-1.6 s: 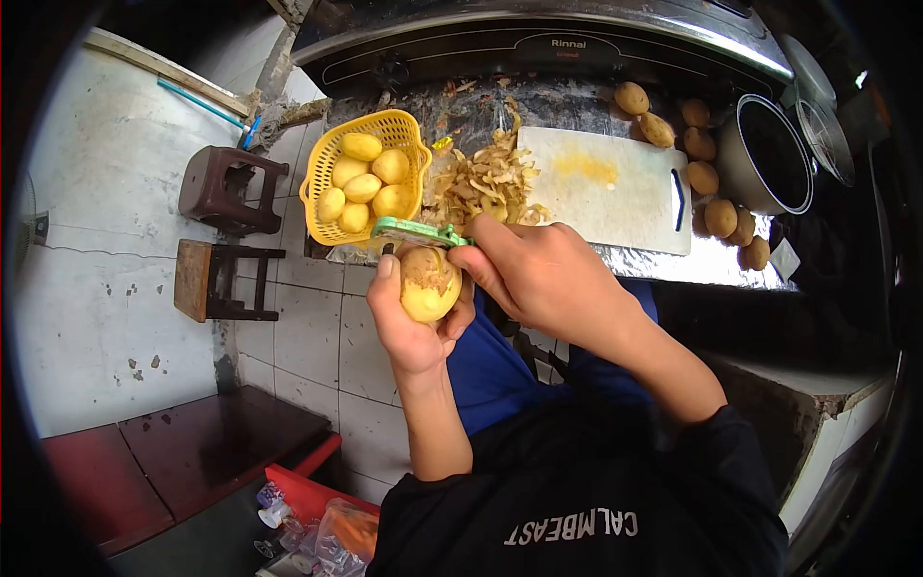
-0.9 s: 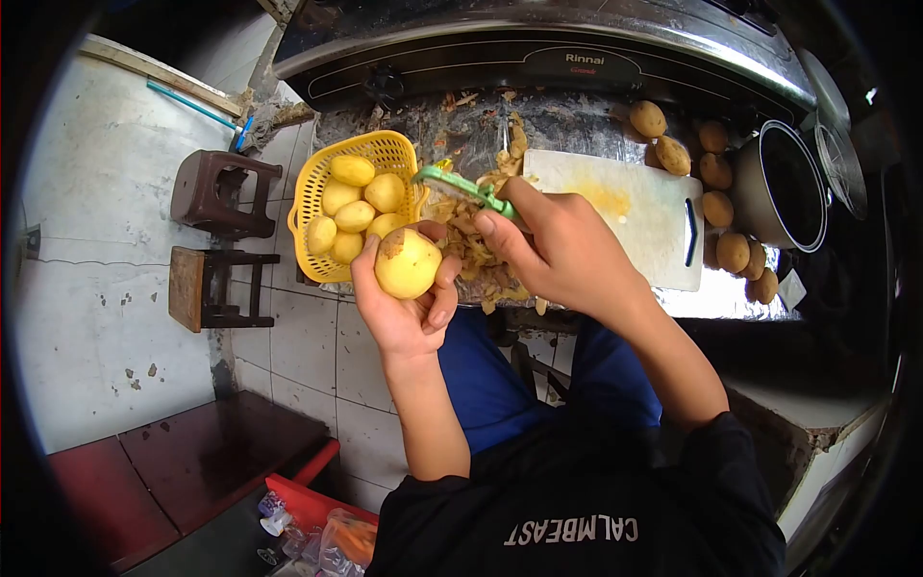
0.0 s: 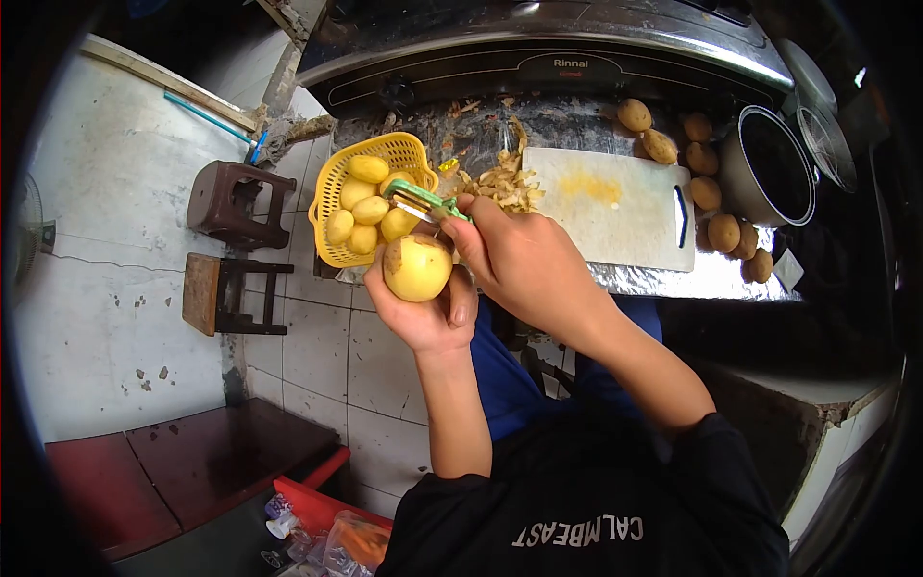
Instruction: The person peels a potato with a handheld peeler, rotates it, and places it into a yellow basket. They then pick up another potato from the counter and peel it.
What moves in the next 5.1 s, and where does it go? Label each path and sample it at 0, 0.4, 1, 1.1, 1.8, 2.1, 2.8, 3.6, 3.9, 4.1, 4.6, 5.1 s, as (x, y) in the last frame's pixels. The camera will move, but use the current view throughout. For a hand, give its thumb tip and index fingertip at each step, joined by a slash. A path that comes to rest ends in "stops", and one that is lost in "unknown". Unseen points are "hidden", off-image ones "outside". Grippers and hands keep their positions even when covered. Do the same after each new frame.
partly peeled potato: (417, 268) (388, 269) (415, 267) (420, 268) (434, 289) (422, 265) (418, 273) (428, 264) (456, 264) (448, 270) (422, 282) (399, 316)
green handheld peeler: (431, 202) (468, 175) (426, 256) (426, 268) (416, 233) (448, 180) (428, 257) (462, 185) (480, 203) (463, 213) (431, 303) (407, 295)
left hand: (364, 252)/(428, 220) (345, 259)/(394, 204) (365, 248)/(436, 237) (376, 245)/(442, 234) (382, 269)/(438, 250) (381, 247)/(440, 225) (373, 256)/(433, 237) (388, 246)/(442, 235) (401, 244)/(454, 222) (397, 251)/(441, 208) (380, 268)/(414, 246) (355, 299)/(387, 266)
right hand: (446, 231)/(469, 222) (471, 219)/(510, 194) (441, 273)/(478, 259) (442, 283)/(482, 266) (435, 254)/(483, 252) (458, 209)/(500, 219) (439, 278)/(488, 269) (456, 252)/(496, 202) (455, 296)/(466, 237) (450, 293)/(464, 243) (459, 325)/(471, 288) (442, 325)/(470, 308)

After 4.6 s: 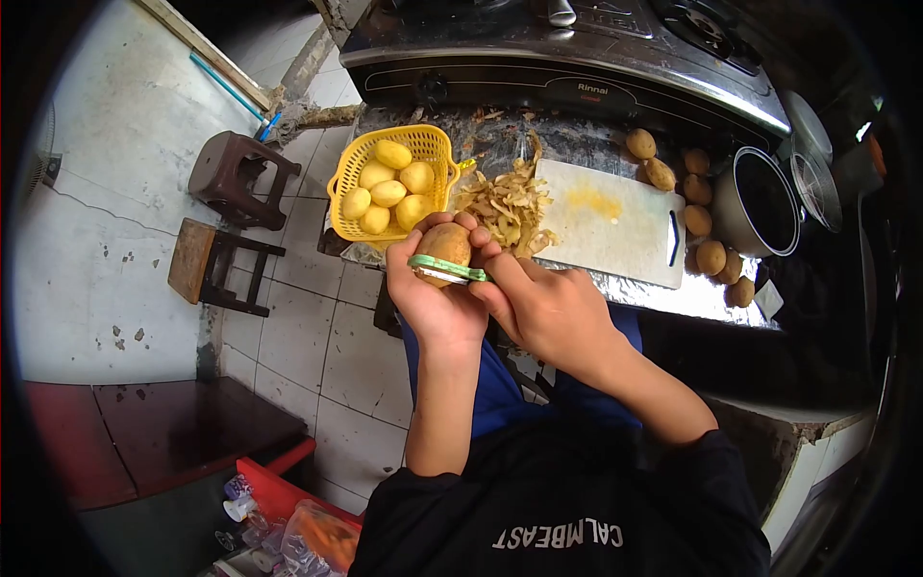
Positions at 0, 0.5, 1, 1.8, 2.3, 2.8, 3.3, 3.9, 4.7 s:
partly peeled potato: (444, 252) (422, 277) (426, 289) (472, 228) (467, 244) (446, 226) (459, 245) (451, 243) (430, 235)
green handheld peeler: (453, 270) (434, 257) (444, 244) (488, 188) (472, 197) (514, 160) (472, 222) (476, 192) (509, 155)
left hand: (406, 234)/(443, 218) (382, 255)/(419, 228) (376, 272)/(423, 231) (413, 173)/(478, 205) (410, 186)/(475, 210) (406, 190)/(459, 197) (430, 208)/(471, 216) (424, 206)/(466, 203) (402, 203)/(441, 206)
right hand: (477, 292)/(490, 262) (462, 288)/(488, 278) (463, 281)/(483, 261) (507, 217)/(529, 222) (495, 222)/(514, 227) (508, 193)/(538, 182) (487, 242)/(518, 239) (467, 240)/(495, 209) (507, 199)/(522, 177)

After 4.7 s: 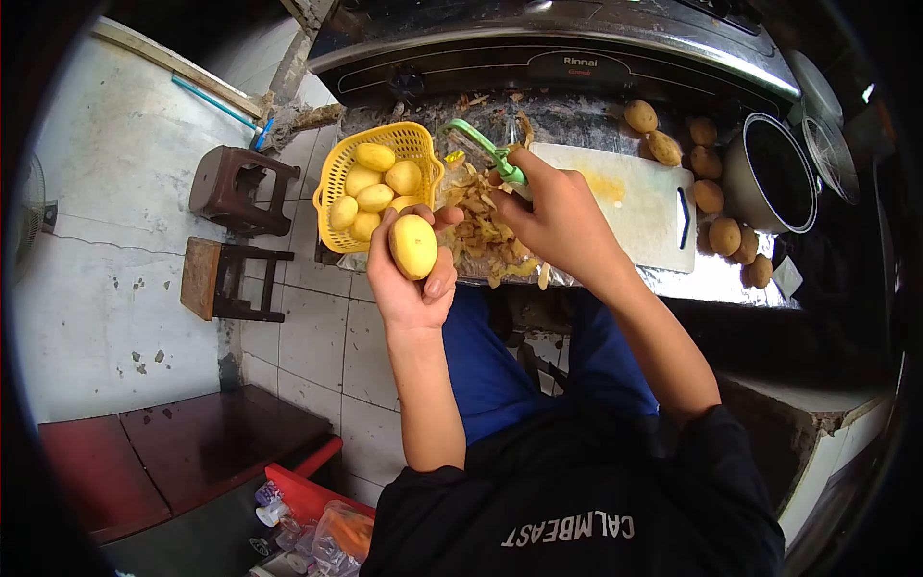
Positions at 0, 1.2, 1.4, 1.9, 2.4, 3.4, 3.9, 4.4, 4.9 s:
partly peeled potato: (412, 247) (435, 264) (425, 253) (452, 254) (447, 262) (388, 298) (404, 316) (388, 334) (381, 337)
green handheld peeler: (487, 150) (443, 188) (480, 149) (465, 213) (493, 221) (425, 285) (421, 287) (412, 308) (409, 310)
left hand: (380, 215)/(420, 215) (400, 225)/(441, 232) (397, 221)/(434, 223) (407, 219)/(448, 200) (394, 256)/(437, 218) (318, 286)/(373, 259) (331, 305)/(383, 262) (323, 327)/(369, 277) (313, 332)/(338, 248)
right hand: (491, 200)/(506, 172) (457, 220)/(496, 224) (477, 195)/(515, 177) (461, 297)/(471, 214) (466, 281)/(462, 285) (449, 328)/(489, 317) (450, 330)/(488, 318) (446, 348)/(479, 339) (444, 350)/(480, 342)

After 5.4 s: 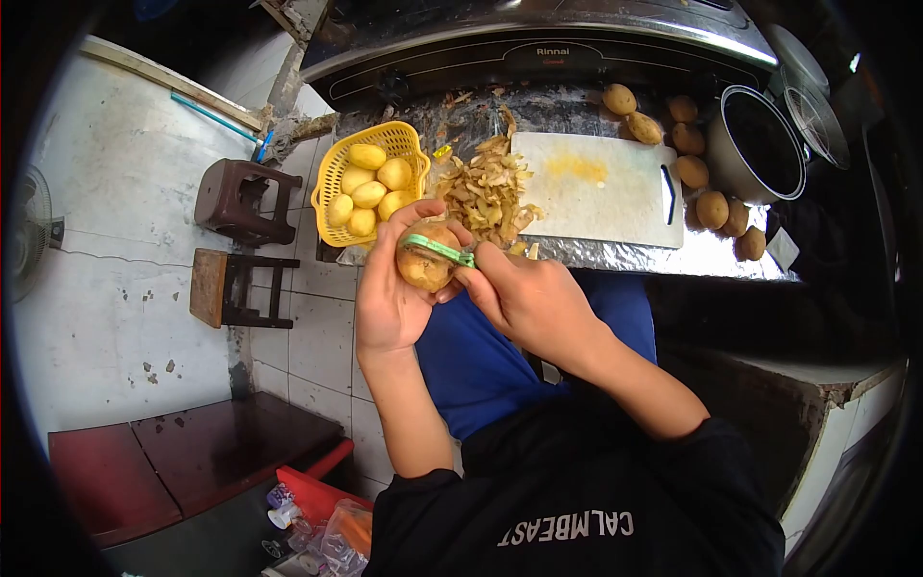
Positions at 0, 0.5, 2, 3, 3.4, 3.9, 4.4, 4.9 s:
partly peeled potato: (428, 255) (415, 275) (438, 196) (411, 221) (391, 246) (388, 261) (371, 241) (384, 247)
green handheld peeler: (440, 251) (416, 272) (468, 139) (425, 235) (399, 230) (387, 213) (440, 152) (397, 230)
left hand: (356, 216)/(438, 201) (354, 249)/(409, 232) (395, 165)/(436, 142) (375, 198)/(405, 187) (346, 221)/(379, 206) (341, 243)/(365, 213) (335, 224)/(360, 204) (350, 227)/(371, 203)
right hand: (459, 282)/(483, 269) (447, 300)/(478, 290) (451, 188)/(479, 173) (445, 248)/(479, 227) (414, 249)/(434, 219) (399, 231)/(446, 235) (434, 206)/(476, 184) (410, 250)/(451, 233)

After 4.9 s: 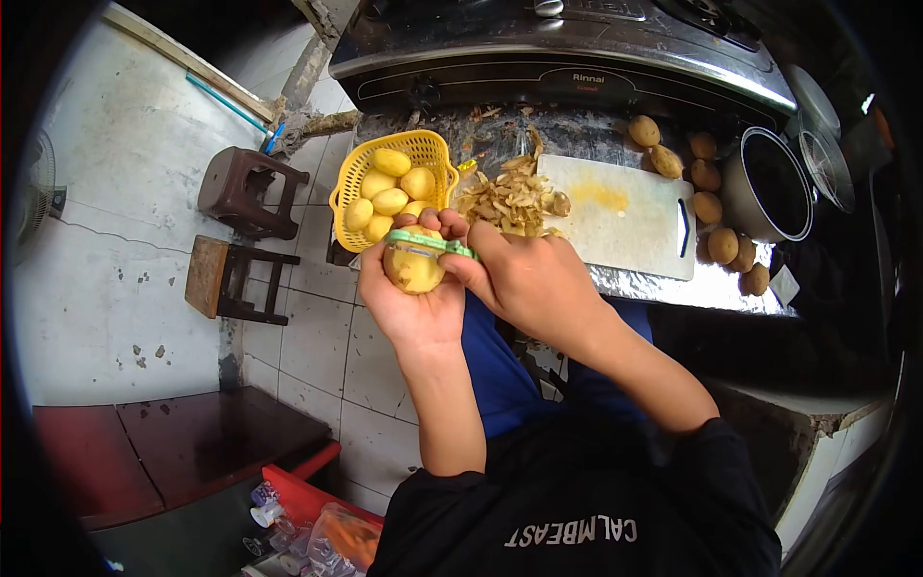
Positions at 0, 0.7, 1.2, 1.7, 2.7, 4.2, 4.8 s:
partly peeled potato: (415, 261) (430, 259) (420, 255) (405, 265) (405, 259) (490, 264) (485, 277)
green handheld peeler: (434, 245) (467, 172) (507, 159) (412, 253) (475, 165) (539, 207) (509, 274)
left hand: (381, 237)/(407, 214) (396, 230)/(434, 209) (383, 228)/(417, 201) (359, 256)/(387, 223) (366, 243)/(386, 223) (553, 300)/(496, 216) (534, 283)/(466, 237)
right hand: (447, 268)/(486, 254) (466, 205)/(503, 207) (481, 202)/(487, 182) (441, 279)/(470, 282) (471, 206)/(511, 203) (551, 237)/(540, 278) (540, 313)/(577, 303)

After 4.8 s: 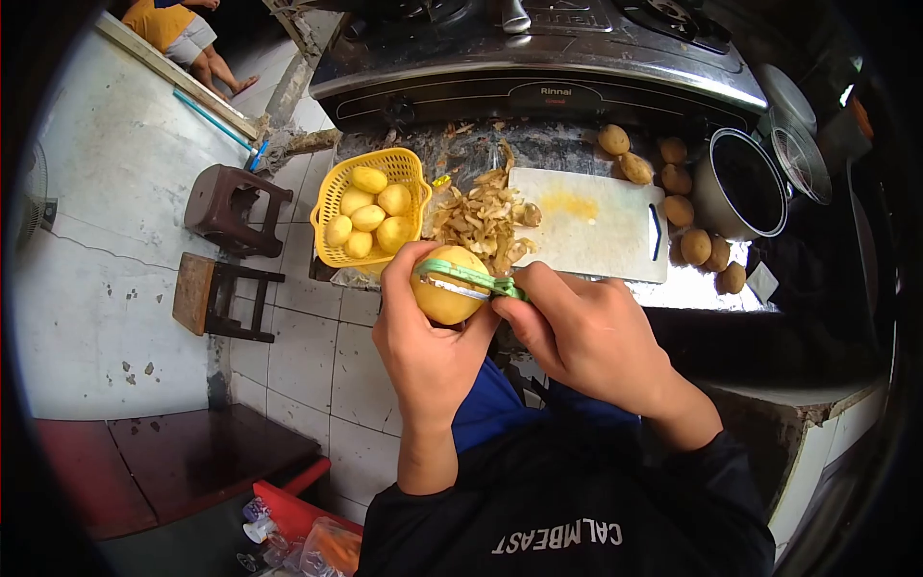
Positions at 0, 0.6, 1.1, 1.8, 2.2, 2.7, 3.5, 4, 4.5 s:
partly peeled potato: (450, 284) (454, 294) (459, 296) (440, 254) (429, 258) (425, 264) (417, 276) (426, 278) (410, 286)
green handheld peeler: (470, 280) (485, 269) (494, 259) (485, 176) (483, 186) (477, 176) (487, 210) (443, 284) (423, 290)
left hand: (497, 289)/(431, 248) (502, 293)/(422, 247) (510, 304)/(442, 248) (423, 253)/(446, 217) (410, 255)/(433, 218) (394, 250)/(433, 228) (383, 257)/(421, 241) (375, 265)/(428, 241) (355, 282)/(403, 247)
right hand: (500, 316)/(536, 305) (512, 306)/(548, 302) (519, 298)/(548, 293) (487, 208)/(503, 203) (486, 212)/(508, 210) (491, 207)/(506, 210) (514, 227)/(517, 199) (476, 313)/(484, 288) (457, 319)/(463, 292)

